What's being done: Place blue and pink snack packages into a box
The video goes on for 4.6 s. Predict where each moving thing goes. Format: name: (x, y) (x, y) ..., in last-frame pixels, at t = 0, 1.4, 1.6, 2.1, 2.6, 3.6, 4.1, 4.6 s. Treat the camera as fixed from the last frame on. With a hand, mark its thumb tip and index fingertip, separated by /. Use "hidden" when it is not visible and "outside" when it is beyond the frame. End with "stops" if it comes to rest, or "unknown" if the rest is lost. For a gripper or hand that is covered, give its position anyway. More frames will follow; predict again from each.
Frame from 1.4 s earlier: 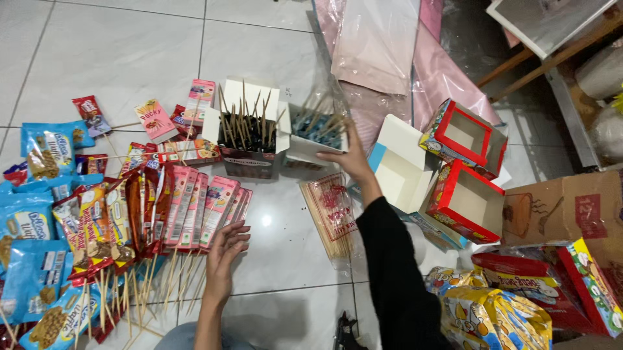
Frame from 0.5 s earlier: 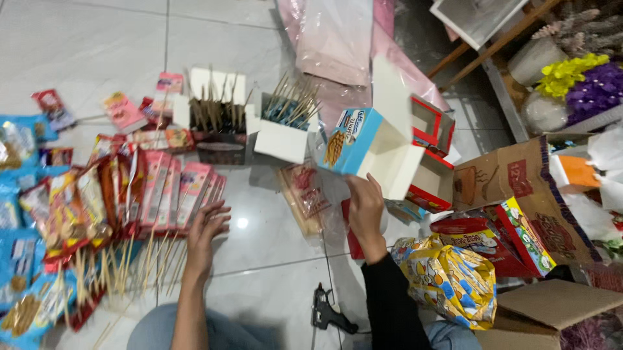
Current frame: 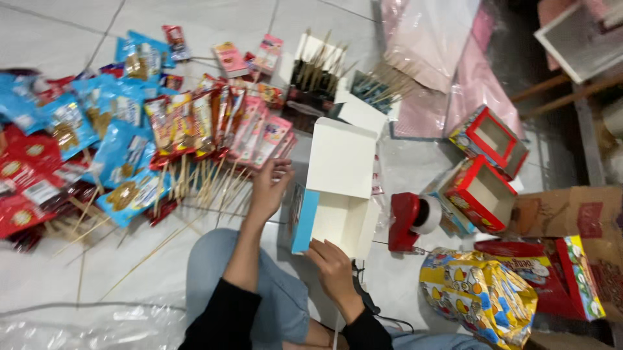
blue and white waffle carton: (336, 214) (313, 202) (313, 202) (313, 202) (313, 202) (323, 206) stops
blue waffle packet on a skewer: (134, 194) (134, 194) (138, 191) (66, 188) (335, 209) (313, 185) stops
left hand: (291, 172)/(287, 162) (89, 222)/(92, 229) (129, 203)/(131, 202) (85, 203)/(75, 212) (323, 214)/(320, 195) (281, 204)/(280, 195) (295, 203)/(292, 185) (289, 208)/(293, 194)
right hand: (311, 253)/(304, 250) (250, 270)/(246, 267) (244, 270)/(239, 270) (243, 269)/(238, 270) (335, 213)/(366, 182) (317, 195)/(332, 176) (327, 219)/(355, 195) (348, 213)/(355, 201)

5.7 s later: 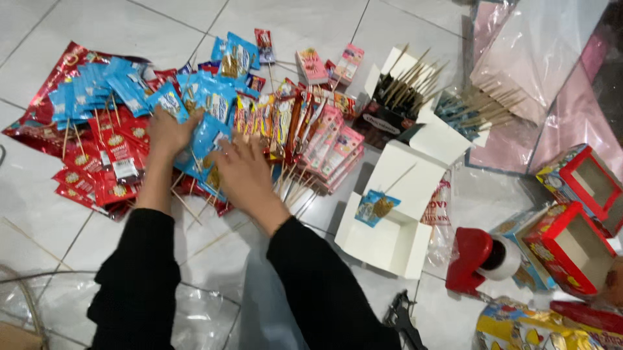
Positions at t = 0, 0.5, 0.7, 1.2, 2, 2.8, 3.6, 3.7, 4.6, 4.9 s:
bunch of blue waffle packets on skewers: (204, 148) (213, 157) (214, 154) (218, 155) (229, 170) (226, 209) (348, 249) (347, 246) (371, 267) (387, 251)
bunch of yellow and red snack bars on skewers: (263, 119) (283, 106) (303, 103) (286, 94) stops
left hand: (207, 114)/(158, 108) (206, 137)/(160, 103) (197, 150)/(168, 101) (221, 161)/(202, 125) (238, 178)/(223, 168) (204, 208)/(205, 186) (339, 245)/(337, 240) (333, 236)/(333, 235) (369, 263)/(367, 267) (390, 247)/(386, 253)
right hand: (219, 169)/(212, 156) (259, 151)/(251, 134) (281, 147)/(274, 130) (227, 193)/(244, 165) (237, 197)/(257, 174) (271, 214)/(280, 207) (423, 263)/(431, 250) (422, 267)/(448, 246) (398, 294)/(394, 277) (386, 285)/(398, 256)

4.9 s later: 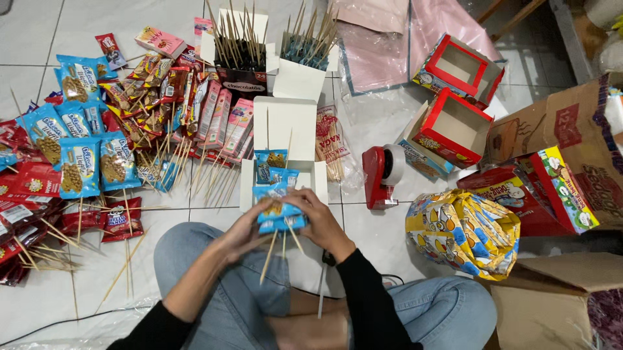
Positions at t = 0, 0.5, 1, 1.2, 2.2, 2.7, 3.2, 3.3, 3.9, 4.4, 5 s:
bunch of blue waffle packets on skewers: (278, 202) (287, 187) (271, 175) (270, 176) (266, 186) stops
bunch of blue waffle packets on skewers: (83, 148) (83, 148) (83, 148) (83, 148) (83, 148) (97, 149) (64, 150) (55, 140) (86, 130) (81, 149) (252, 238)
left hand: (270, 197)/(283, 205) (276, 162)/(267, 170) (264, 193)/(256, 164) (265, 192)/(245, 156) (95, 183)/(57, 167) (140, 166)/(69, 153) (78, 170)/(42, 171) (61, 148)/(27, 148) (115, 145)/(48, 126) (107, 162)/(44, 138) (245, 248)/(243, 206)
right hand: (283, 231)/(280, 202) (278, 184)/(299, 181) (257, 191)/(297, 151) (260, 198)/(295, 154) (270, 212)/(295, 176) (250, 227)/(251, 204) (254, 226)/(252, 211) (252, 225)/(250, 212) (259, 220)/(256, 211) (252, 224)/(248, 213) (249, 236)/(232, 229)

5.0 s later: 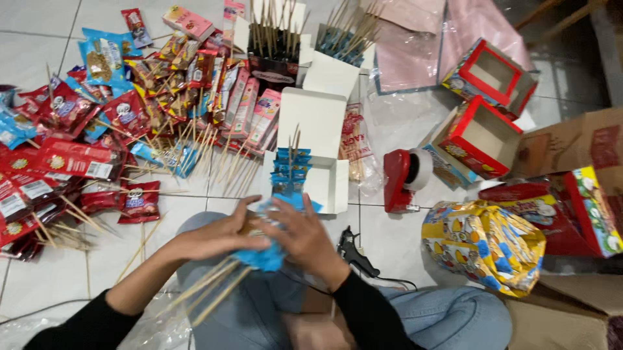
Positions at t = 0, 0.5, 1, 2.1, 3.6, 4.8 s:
bunch of blue waffle packets on skewers: (271, 231) (322, 171) (317, 169) (316, 169) (318, 175) (318, 175)
left hand: (271, 243)/(265, 199) (311, 214)/(302, 206) (295, 212)/(290, 206) (303, 207)/(305, 205) (305, 205)/(298, 197) (146, 145)/(139, 169)
right hand: (272, 230)/(256, 223) (304, 177)/(345, 152) (299, 176)/(341, 145) (329, 164)/(314, 135) (315, 197)/(318, 195) (244, 241)/(235, 246)

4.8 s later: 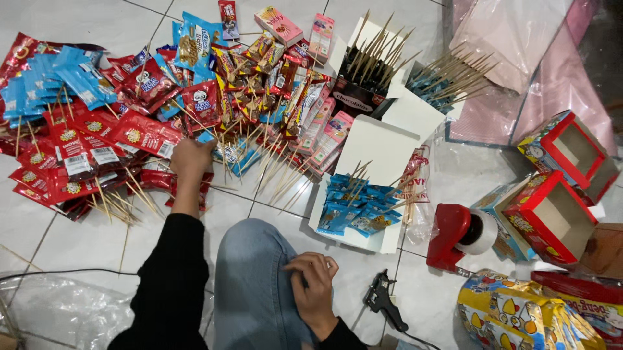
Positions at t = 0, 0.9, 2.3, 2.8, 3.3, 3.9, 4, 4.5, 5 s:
blue waffle packet on a skewer: (232, 154) (285, 269) (369, 231) (369, 231) (369, 231) (369, 231) (369, 231) hidden hidden
pair of blue waffle packets on skewers: (197, 43) (197, 43) (192, 42) (200, 51) (213, 60) (175, 118) (224, 177) (368, 233) (368, 244)
left hand: (215, 138)/(204, 160) (278, 270)/(268, 239) (196, 69)/(176, 38) (203, 74)/(187, 63) (211, 85)/(195, 67) (196, 101)/(133, 104) (240, 153)/(201, 160) (352, 236)/(345, 198) (339, 248)/(344, 235)
right hand: (297, 268)/(285, 270) (293, 309)/(313, 265) unknown

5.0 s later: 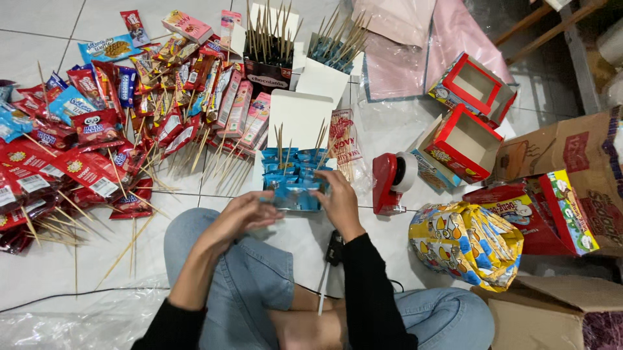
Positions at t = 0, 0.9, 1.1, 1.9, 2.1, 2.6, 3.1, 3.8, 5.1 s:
blue waffle packet on a skewer: (72, 104) (72, 104) (72, 104) (56, 95) (79, 113) (206, 208) (313, 195) (313, 193) hidden
left hand: (265, 203)/(274, 195) (274, 192)/(258, 179) (236, 180)/(224, 162) (68, 126)/(95, 98) (83, 130)/(64, 107) (194, 228)/(180, 207) (300, 236)/(290, 212) (305, 222)/(289, 204) outside
right hand: (312, 194)/(315, 173) (316, 192)/(331, 185) (316, 201)/(337, 189) (251, 250)/(253, 252) (247, 247)/(248, 248) (251, 261)/(266, 220) (335, 200)/(343, 193) (310, 201)/(324, 194) unknown

